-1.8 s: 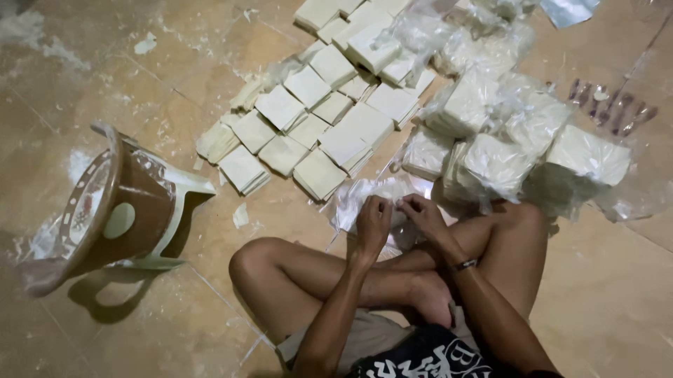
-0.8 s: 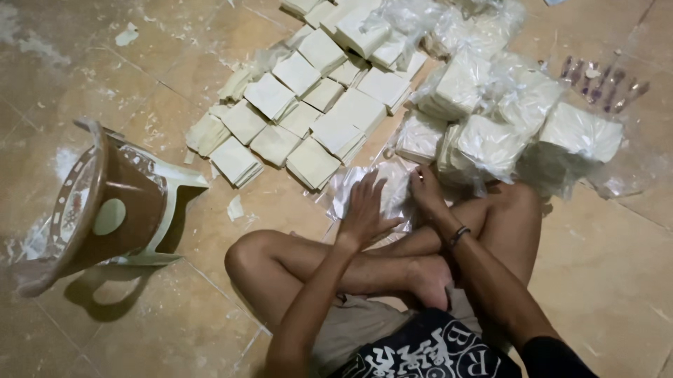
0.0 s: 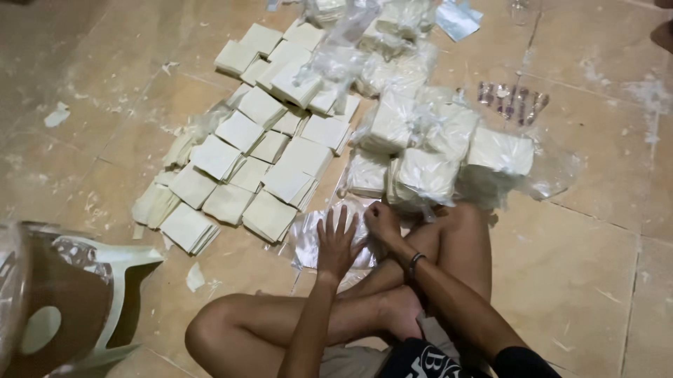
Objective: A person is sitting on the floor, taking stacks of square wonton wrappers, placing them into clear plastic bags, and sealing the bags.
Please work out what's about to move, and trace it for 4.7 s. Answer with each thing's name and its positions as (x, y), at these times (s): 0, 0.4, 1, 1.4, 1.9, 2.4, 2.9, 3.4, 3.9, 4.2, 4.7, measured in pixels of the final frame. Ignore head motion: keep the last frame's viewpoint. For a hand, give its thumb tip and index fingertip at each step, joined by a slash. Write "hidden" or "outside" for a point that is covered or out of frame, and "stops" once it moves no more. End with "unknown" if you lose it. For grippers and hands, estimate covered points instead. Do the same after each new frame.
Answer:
clear bag filled with wonton wrappers: (355, 225) (354, 224) (355, 224) (351, 225) (351, 229) (348, 226) (351, 222) (346, 224) (339, 229) stops
left hand: (368, 244)/(358, 216) (365, 242)/(352, 215) (360, 243)/(356, 218) (358, 243)/(356, 214) (354, 245)/(342, 207) (352, 248)/(348, 207) (355, 243)/(349, 206) (354, 248)/(333, 207) (355, 258)/(339, 248) (349, 257)/(346, 261) (348, 255)/(345, 263)
right hand: (365, 211)/(367, 213) (367, 209)/(367, 210) (357, 207)/(358, 208) (356, 206)/(357, 207) (358, 206)/(358, 204) (352, 207)/(352, 209) (364, 206)/(361, 211) (358, 205)/(359, 205) (361, 212)/(362, 212) (360, 214)/(361, 215) (355, 216)/(357, 221)

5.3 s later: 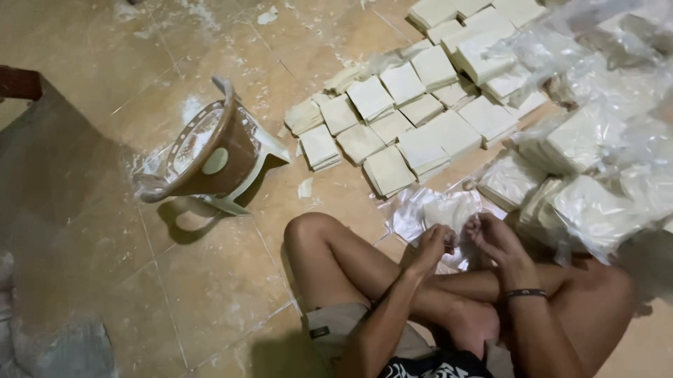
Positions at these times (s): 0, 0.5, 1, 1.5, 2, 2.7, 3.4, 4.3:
left hand: (447, 228)/(454, 235) (456, 221)/(458, 224) (456, 223)/(462, 224) (464, 216)/(465, 226) (460, 216)/(454, 226) (458, 216)/(457, 227) (457, 221)/(463, 225) (468, 254)/(466, 235)
right hand: (476, 215)/(475, 218) (479, 216)/(472, 222) (456, 210)/(455, 213) (463, 220)/(464, 211) (467, 216)/(467, 213) (462, 224)/(464, 221) (457, 232)/(459, 229) (460, 224)/(458, 228)

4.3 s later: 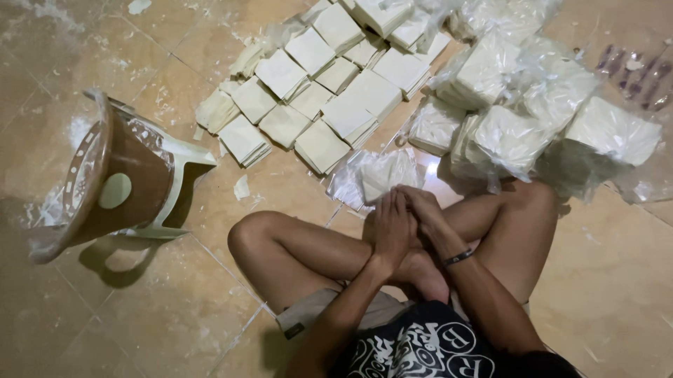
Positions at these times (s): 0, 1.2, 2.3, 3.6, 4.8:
clear bag filled with wonton wrappers: (387, 175) (390, 176) (387, 173) (413, 165) (439, 121)
left hand: (411, 213)/(404, 195) (395, 194)/(391, 196) (384, 182)/(366, 190) (434, 142)/(401, 133) (371, 195)/(356, 181)
right hand: (399, 185)/(398, 189) (395, 195)/(392, 193) (398, 167)/(413, 179) (414, 157)/(421, 167) (400, 197)/(408, 179)

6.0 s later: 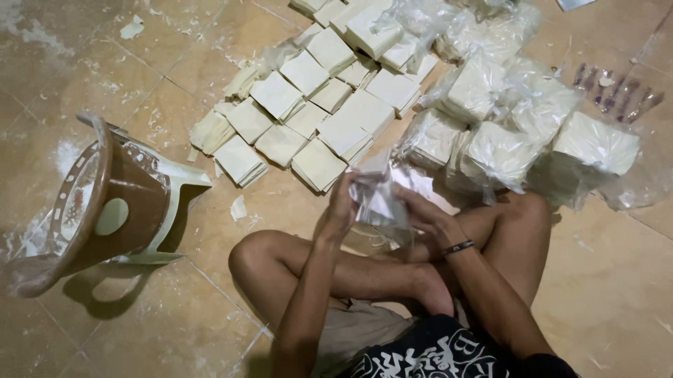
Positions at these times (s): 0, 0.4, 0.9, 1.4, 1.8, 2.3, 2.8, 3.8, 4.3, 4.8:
empty clear plastic bag: (379, 196) (371, 181) (386, 186) (405, 209) (410, 195) (394, 201) (396, 201) (400, 175) (400, 184) (393, 197)
left hand: (361, 170)/(364, 176) (324, 167)/(321, 173) (410, 204)/(398, 187) (405, 196)/(405, 197) (393, 189)/(392, 201) (391, 184)/(390, 198) (395, 189)/(394, 202) (404, 195)/(393, 180) (369, 180)/(364, 177) (383, 201)/(379, 191)
right hand: (392, 185)/(378, 180) (406, 181)/(406, 183) (398, 174)/(401, 193) (420, 174)/(424, 186) (437, 165)/(440, 171) (398, 188)/(401, 164) (405, 184)/(402, 179) (410, 189)/(407, 188) (436, 169)/(430, 171) (405, 181)/(405, 185)

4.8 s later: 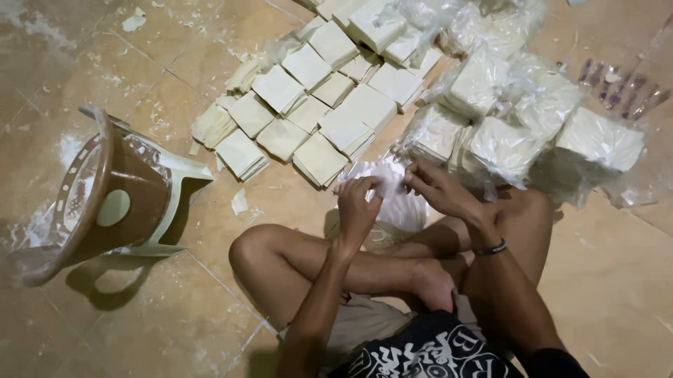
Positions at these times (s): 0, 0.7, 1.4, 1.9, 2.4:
empty clear plastic bag: (393, 191) (383, 187) (371, 196) (393, 167) (379, 182)
left hand: (383, 195)/(379, 185) (369, 177)/(361, 181) (347, 172)/(349, 173) (384, 182)/(384, 180) (360, 183)/(356, 176)
right hand: (405, 175)/(405, 179) (406, 215)/(391, 210) (385, 228)/(397, 215) (383, 190)/(383, 191) (384, 200)/(375, 184)

